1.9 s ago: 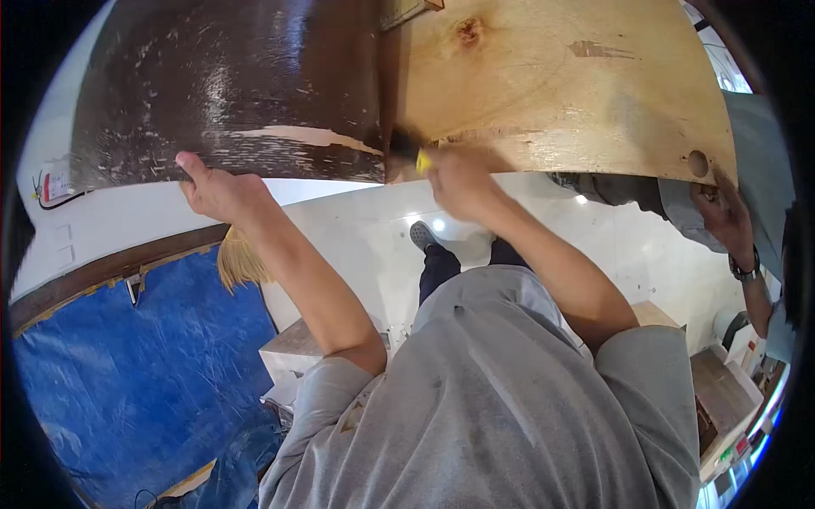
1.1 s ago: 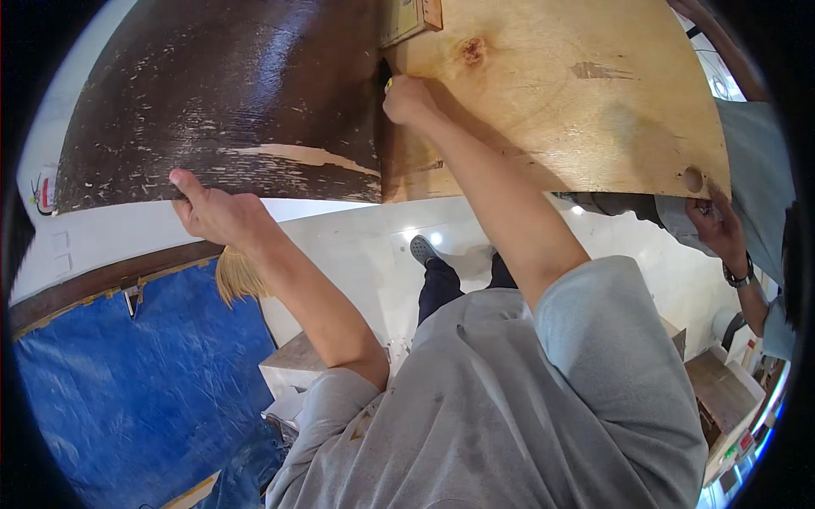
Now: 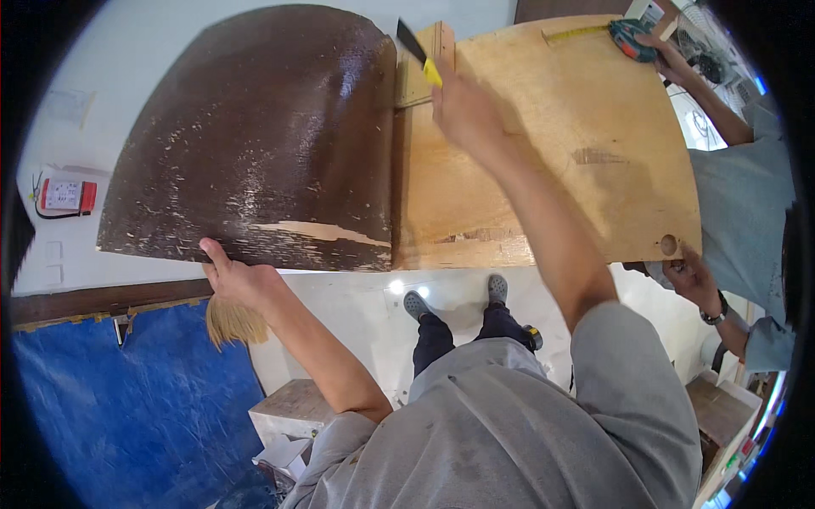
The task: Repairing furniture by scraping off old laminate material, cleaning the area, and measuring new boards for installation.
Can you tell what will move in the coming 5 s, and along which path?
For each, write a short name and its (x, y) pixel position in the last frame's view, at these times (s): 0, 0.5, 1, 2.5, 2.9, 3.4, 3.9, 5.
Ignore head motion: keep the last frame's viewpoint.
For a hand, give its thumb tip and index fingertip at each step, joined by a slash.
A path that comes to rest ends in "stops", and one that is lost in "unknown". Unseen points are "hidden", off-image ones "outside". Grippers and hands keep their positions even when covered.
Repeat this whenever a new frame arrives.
yellow-handled scraper: (423, 59) (401, 113) (407, 136) (404, 131) (408, 112) (409, 146) (403, 146) (412, 25)
white laminate sheet with brown backing: (267, 140) (274, 151) (261, 177) (256, 136) (247, 162) (248, 142) (260, 160) (277, 129)
left hand: (198, 239)/(210, 232) (202, 247)/(203, 238) (196, 223)/(197, 219) (200, 219)/(210, 209) (199, 220)/(205, 213) (194, 232)/(197, 223) (194, 215)/(196, 207) (197, 232)/(201, 226)
right hand: (436, 91)/(440, 70) (410, 129)/(415, 122) (411, 147)/(419, 145) (407, 146)/(414, 132) (409, 124)/(415, 117) (422, 164)/(425, 150) (407, 162)/(414, 152) (420, 46)/(420, 47)

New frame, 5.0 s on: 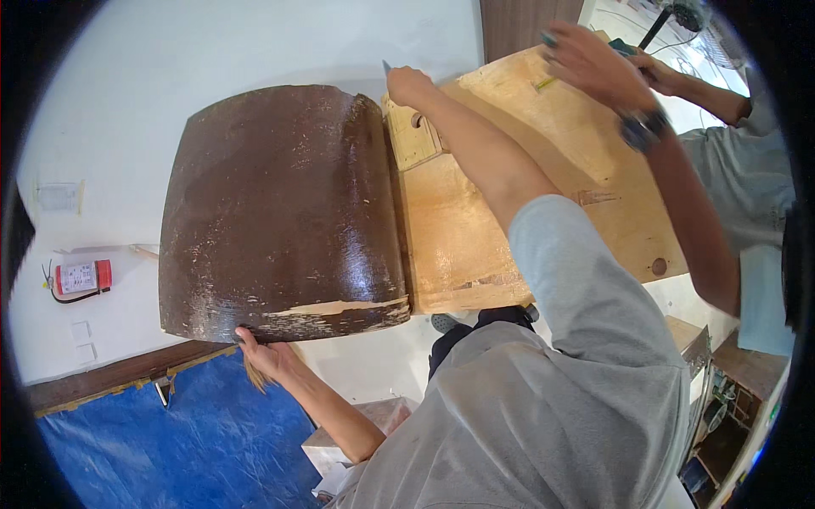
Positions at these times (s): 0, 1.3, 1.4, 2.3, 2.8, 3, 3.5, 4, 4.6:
yellow-handled scraper: (388, 69) (446, 264) (444, 288) (418, 257) (427, 283) (411, 233) (406, 209) (401, 194) (495, 171)
white laminate sheet with brown backing: (283, 210) (288, 240) (281, 239) (287, 223) (280, 213) (298, 222) (293, 218) (298, 217) (282, 212)
wooden block with a hole: (414, 130) (434, 196) stops
left hand: (236, 326)/(236, 315) (249, 318)/(250, 308) (248, 315)/(248, 304) (250, 315)/(253, 303) (233, 307)/(239, 301) (236, 306)/(241, 298) (232, 302)/(240, 294) (233, 302)/(240, 295) (256, 295)/(260, 290)
right hand: (402, 90)/(402, 90) (473, 283)/(476, 268) (459, 319)/(462, 304) (424, 276)/(430, 256) (435, 300)/(440, 280) (419, 247)/(424, 235) (412, 233)/(416, 234) (409, 226)/(411, 220) (491, 204)/(505, 193)

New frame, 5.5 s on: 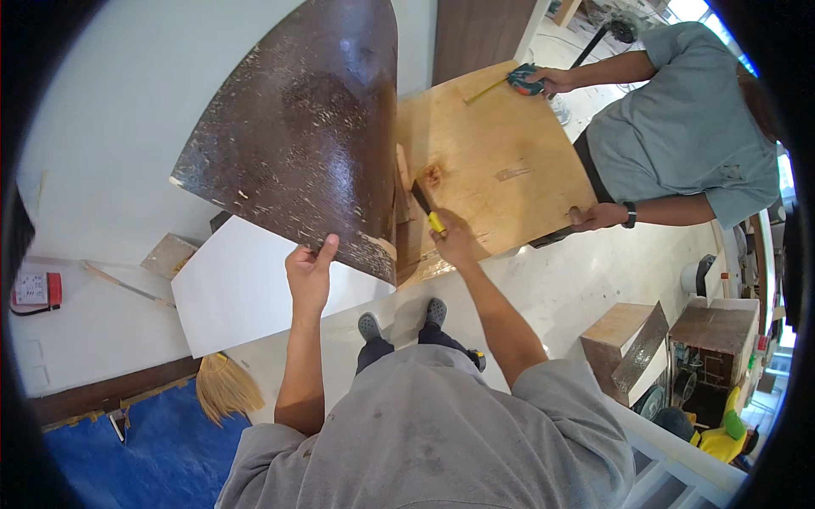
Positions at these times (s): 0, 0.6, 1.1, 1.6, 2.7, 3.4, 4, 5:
yellow-handled scraper: (428, 210) (463, 245) (537, 234) (541, 210) (517, 194) (441, 295) (490, 313) (454, 311)
white laminate sheet with brown backing: (312, 140) (319, 167) (362, 110) (354, 110) (374, 97) (273, 159) (286, 147) (273, 160)
left hand: (333, 237)/(334, 244) (356, 227)/(351, 237) (385, 224)/(379, 225) (394, 213)/(382, 232) (399, 190)/(395, 191) (258, 204)/(258, 207) (258, 200)/(257, 214) (267, 195)/(262, 216)
right hand: (432, 231)/(438, 212) (470, 267)/(470, 265) (524, 259)/(531, 256) (524, 234)/(528, 229) (510, 225)/(516, 223) (448, 319)/(455, 319) (489, 333)/(495, 333) (461, 333)/(468, 327)

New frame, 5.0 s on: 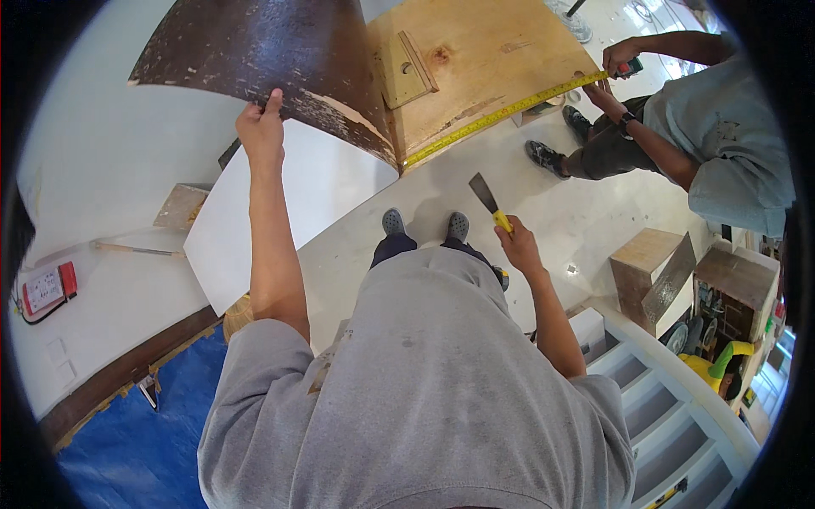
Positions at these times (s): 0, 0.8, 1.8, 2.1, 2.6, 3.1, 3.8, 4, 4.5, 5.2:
yellow-handled scraper: (490, 204) (447, 202) (420, 176) (420, 177) (420, 178) (419, 177) (421, 177) stops
white laminate sheet with brown backing: (280, 53) (299, 63) (288, 58) (293, 49) (291, 25) (289, 23) (281, 38) (282, 39) (298, 56) (301, 60)
right hand: (499, 227)/(506, 222) (459, 221)/(464, 214) (428, 193)/(435, 188) (428, 194)/(435, 187) (427, 195)/(434, 192) (427, 195)/(434, 191) (430, 196)/(437, 189) (431, 197)/(438, 189) stops

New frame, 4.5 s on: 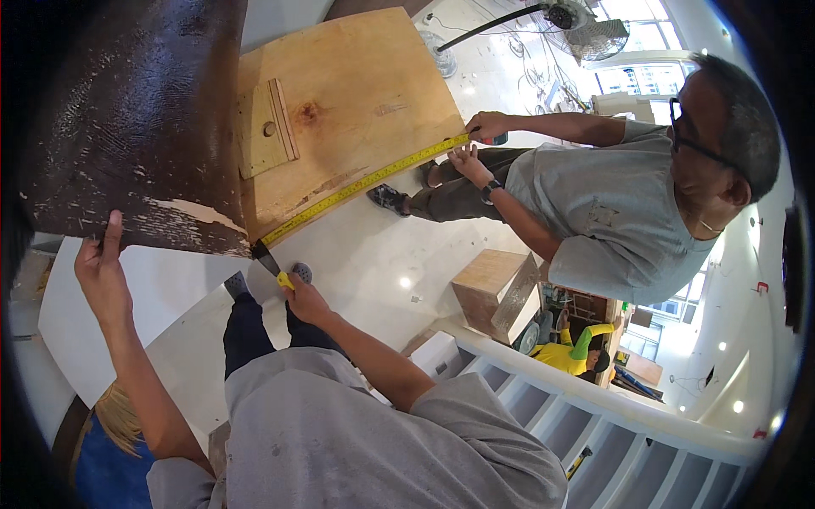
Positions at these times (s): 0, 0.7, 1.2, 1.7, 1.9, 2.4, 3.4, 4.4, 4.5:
yellow-handled scraper: (273, 266) (274, 267) (305, 265) (366, 99) (336, 98) (281, 143) (298, 160) (295, 169) (303, 173)
white laminate sheet with brown backing: (140, 134) (139, 151) (111, 140) (113, 115) (107, 123) (139, 101) (213, 101) (276, 119) (262, 128)
left hand: (115, 214)/(122, 227) (117, 220)/(121, 230) (128, 210)/(131, 227) (131, 205)/(136, 224) (132, 205)/(137, 221) (172, 180)/(175, 194) (265, 137)/(258, 143) (330, 127)/(324, 132) (340, 129)/(335, 131)
right hand: (286, 287)/(291, 275) (286, 289)/(293, 277) (318, 288)/(319, 277) (352, 118)/(371, 110) (331, 122)/(347, 108) (285, 163)/(291, 140) (302, 174)/(307, 160) (294, 175)/(292, 160) (300, 177)/(300, 162)

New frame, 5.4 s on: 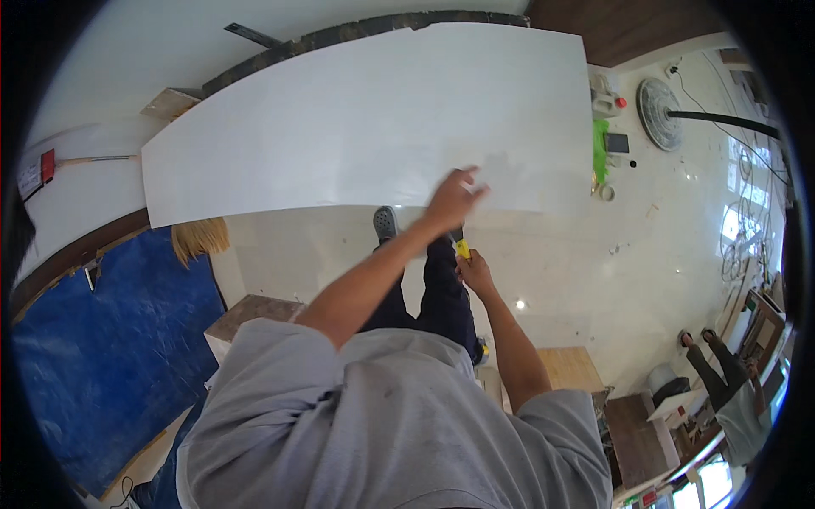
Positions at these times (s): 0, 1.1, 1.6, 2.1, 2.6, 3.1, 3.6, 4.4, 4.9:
yellow-handled scraper: (461, 243) (172, 379) (150, 321) (137, 302) (137, 247) (156, 222) (186, 251) (185, 257) (166, 250)
straw broom: (200, 239) (200, 239) (200, 239) (200, 239) (200, 239) (200, 239) (200, 239) (191, 240) (165, 285)
left hand: (481, 191)/(478, 173) (190, 385)/(189, 375) (170, 363)/(170, 347) (150, 336)/(150, 324) (155, 302)/(160, 301) (173, 262)/(169, 258) (187, 234)/(184, 232) (184, 224)/(184, 225) (162, 272)/(164, 268)
right hand: (459, 258)/(462, 259) (197, 382)/(196, 382) (177, 342)/(173, 344) (151, 322)/(153, 318) (145, 262)/(147, 259) (158, 237)/(162, 236) (183, 263)/(186, 263) (182, 266)/(185, 266) (164, 261)/(167, 260)

